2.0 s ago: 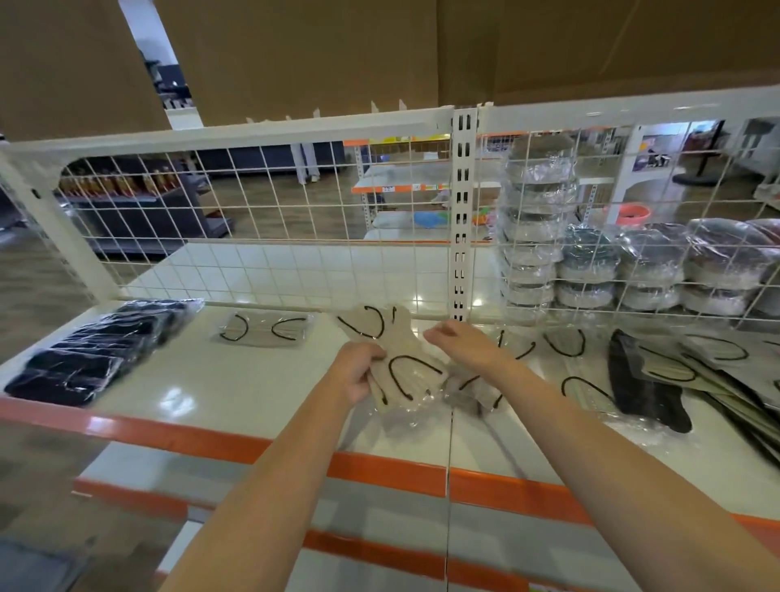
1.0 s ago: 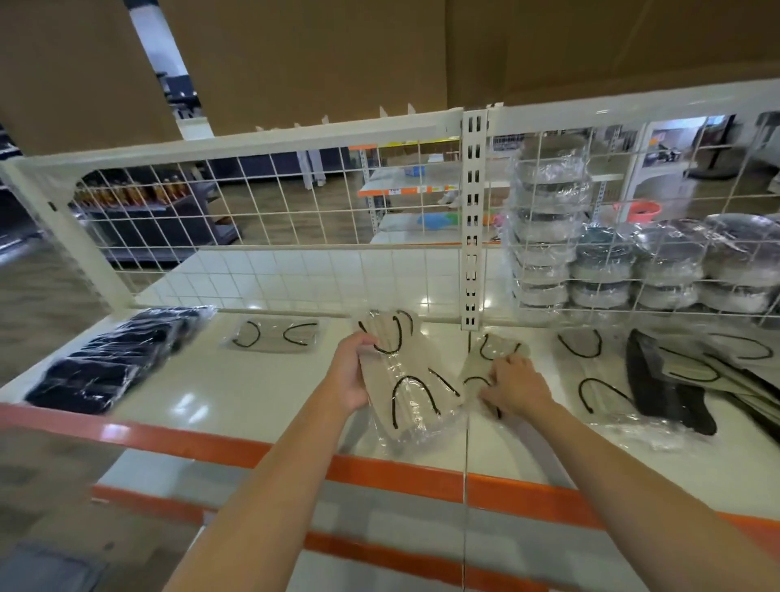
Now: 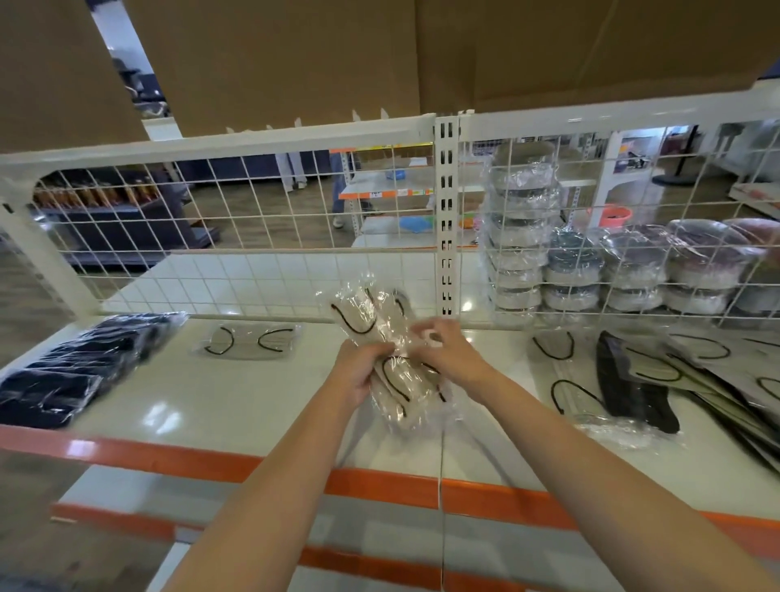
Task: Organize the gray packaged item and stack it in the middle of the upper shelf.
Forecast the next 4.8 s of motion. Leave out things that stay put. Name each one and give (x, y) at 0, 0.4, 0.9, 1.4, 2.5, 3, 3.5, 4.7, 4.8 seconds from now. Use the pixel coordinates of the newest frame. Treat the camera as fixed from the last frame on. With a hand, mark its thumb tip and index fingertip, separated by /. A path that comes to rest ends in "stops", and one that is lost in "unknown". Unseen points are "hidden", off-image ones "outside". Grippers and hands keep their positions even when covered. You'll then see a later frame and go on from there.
gray packaged masks: (388, 356) (408, 347) (376, 310) (404, 367) (232, 365) (244, 357) (234, 352) stops
left hand: (399, 348)/(400, 341) (407, 342)/(396, 324) (371, 307)/(367, 300) (363, 377)/(343, 353) (146, 369)/(152, 354) (155, 374)/(171, 363) (252, 356)/(261, 351) (511, 381)/(503, 387) (527, 348)/(514, 372)
right hand: (406, 348)/(409, 326) (423, 355)/(415, 336) (414, 341)/(421, 327) (453, 361)/(459, 336) (259, 362)/(260, 349) (275, 351)/(293, 326) (325, 358)/(341, 332) (574, 392)/(581, 377) (573, 365)/(578, 370)

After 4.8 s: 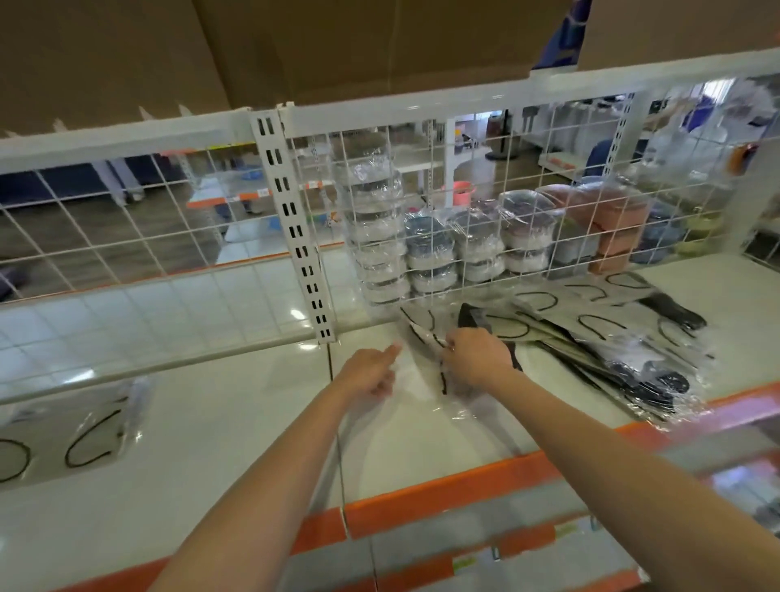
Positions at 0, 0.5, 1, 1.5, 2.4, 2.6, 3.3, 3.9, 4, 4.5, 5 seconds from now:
gray packaged masks: (434, 345) (360, 346) (354, 352) (381, 340) (377, 348) (383, 354) (373, 335) (394, 349) (382, 334) (372, 339) (375, 333)
left hand: (402, 340)/(397, 367) (356, 353)/(361, 343) (349, 333)/(363, 332) (371, 338)/(378, 332) (370, 341)/(375, 339) (369, 333)/(376, 334) (377, 341)/(379, 340) (338, 298)/(386, 313) (349, 287)/(385, 303) (368, 325)/(365, 311) (338, 307)/(361, 313)
right hand: (445, 345)/(451, 349) (446, 367)/(466, 351) (447, 350)/(452, 349) (409, 314)/(407, 326) (478, 360)/(476, 343) (454, 339)/(459, 344) (497, 351)/(509, 336) (428, 310)/(415, 309) (430, 335)/(406, 340) (396, 334)/(399, 303) (408, 311)/(421, 328)

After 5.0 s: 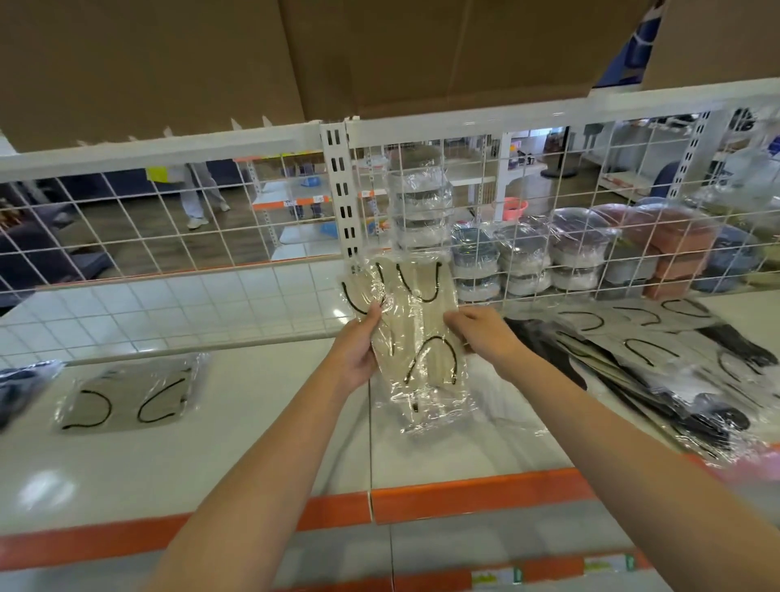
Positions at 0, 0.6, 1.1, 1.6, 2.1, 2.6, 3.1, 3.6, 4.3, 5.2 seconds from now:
gray packaged masks: (414, 332) (417, 350) (406, 346) (387, 313) (409, 371) (357, 358) (201, 397) (172, 406) (147, 404) (147, 404)
left hand: (382, 305)/(402, 312) (385, 294)/(414, 305) (416, 336)/(403, 318) (360, 297)/(355, 289) (356, 369)/(348, 361) (300, 361)/(290, 341) (81, 427)/(76, 381) outside (191, 395)/(196, 384) (464, 385)/(461, 371)
right hand: (448, 314)/(459, 331) (406, 336)/(416, 261) (415, 352)/(422, 318) (428, 334)/(432, 326) (457, 362)/(456, 338) (401, 355)/(415, 344) (220, 384)/(216, 371) (168, 409)/(189, 375) (282, 385)/(279, 364) (560, 379)/(564, 359)

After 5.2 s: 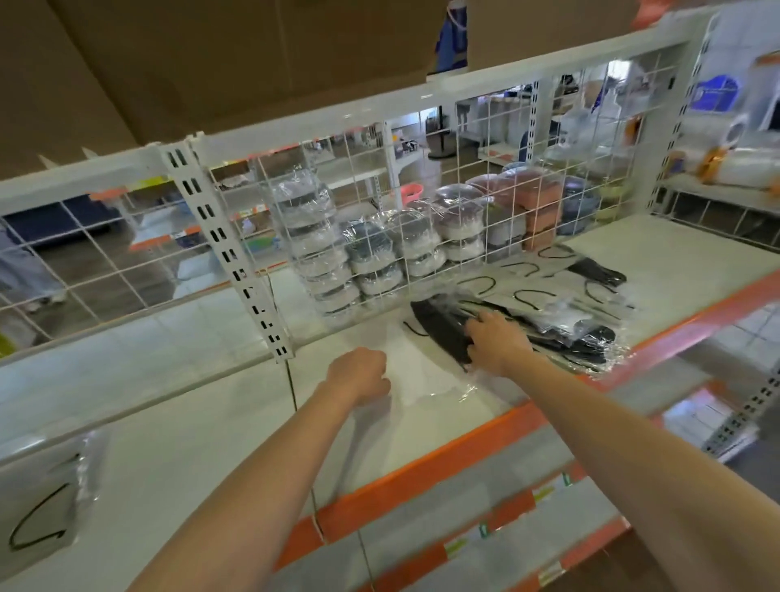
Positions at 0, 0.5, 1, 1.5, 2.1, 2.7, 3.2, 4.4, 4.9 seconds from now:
gray packaged masks: (500, 325) (525, 319) (395, 318) (373, 331) (408, 328) (399, 313) (380, 323) (398, 324) (384, 322)
left hand: (385, 376)/(381, 363) (425, 351)/(423, 353) (401, 334)/(409, 327) (371, 332)/(376, 329) (402, 339)/(403, 332) (394, 331)/(395, 325) (357, 297)/(384, 300) (394, 294)/(411, 315) (382, 316)/(356, 311)
right hand: (468, 343)/(468, 324) (526, 334)/(517, 311) (421, 330)/(416, 332) (480, 308)/(483, 291) (450, 331)/(430, 326) (500, 305)/(505, 311) (477, 275)/(470, 267) (413, 317)/(409, 330) (519, 318)/(516, 313)

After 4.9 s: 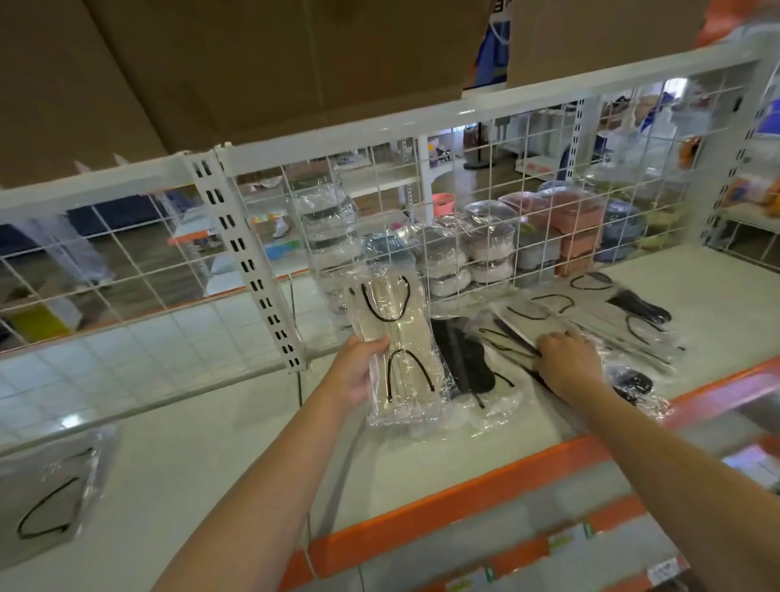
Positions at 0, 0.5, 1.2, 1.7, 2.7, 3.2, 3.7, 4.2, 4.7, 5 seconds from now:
gray packaged masks: (399, 345) (395, 346) (351, 335) (351, 336) (354, 331) (364, 386) (241, 418) (41, 522) (58, 507) (58, 507)
left hand: (396, 340)/(370, 331) (395, 344)/(373, 334) (342, 329)/(335, 324) (337, 323)/(334, 306) (295, 354)/(284, 348) (302, 419)/(292, 406) (123, 447)/(122, 445) outside outside (33, 493)/(47, 479)
right hand: (546, 352)/(543, 345) (535, 351)/(529, 342) (388, 332)/(390, 312) (363, 353)/(373, 340) (389, 331)/(390, 317) (389, 379)/(402, 352) (258, 418)/(264, 403) (43, 528)/(37, 513) (76, 498)/(114, 449) (173, 466)/(189, 435)

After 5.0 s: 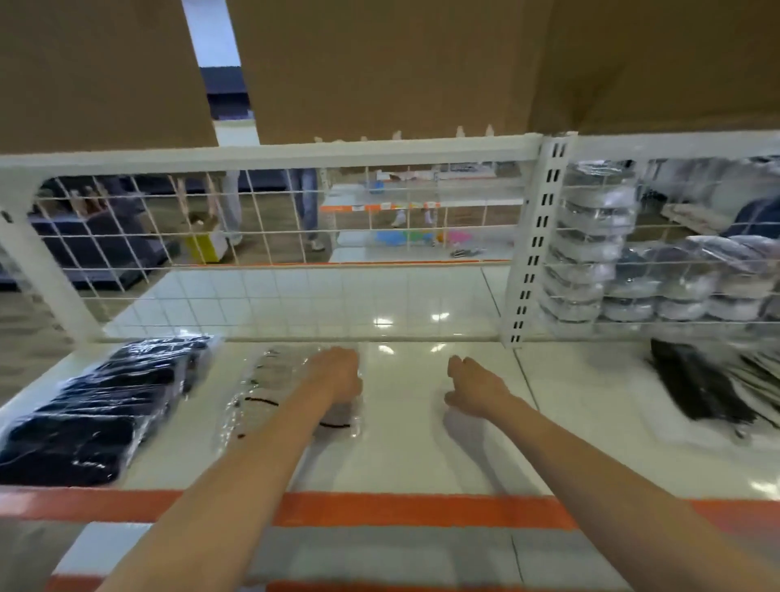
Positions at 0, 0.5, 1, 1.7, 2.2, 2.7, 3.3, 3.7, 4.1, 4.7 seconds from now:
black packaged masks: (697, 382) (697, 382) (699, 373) (683, 362) (709, 377) (712, 375) (713, 381) (707, 389) (699, 376) (683, 375)
left hand: (348, 374)/(347, 368) (531, 377)/(526, 379) (615, 390)/(617, 397) (691, 384)/(687, 370) (714, 387)/(715, 380) (717, 379)/(707, 375) (721, 382)/(714, 379) (716, 369)/(712, 382) (698, 380)/(705, 371) (684, 375)/(683, 367)
right hand: (445, 391)/(450, 370) (646, 397)/(649, 376) (703, 405)/(699, 404) outside outside outside outside outside/(779, 401) outside/(764, 399) outside

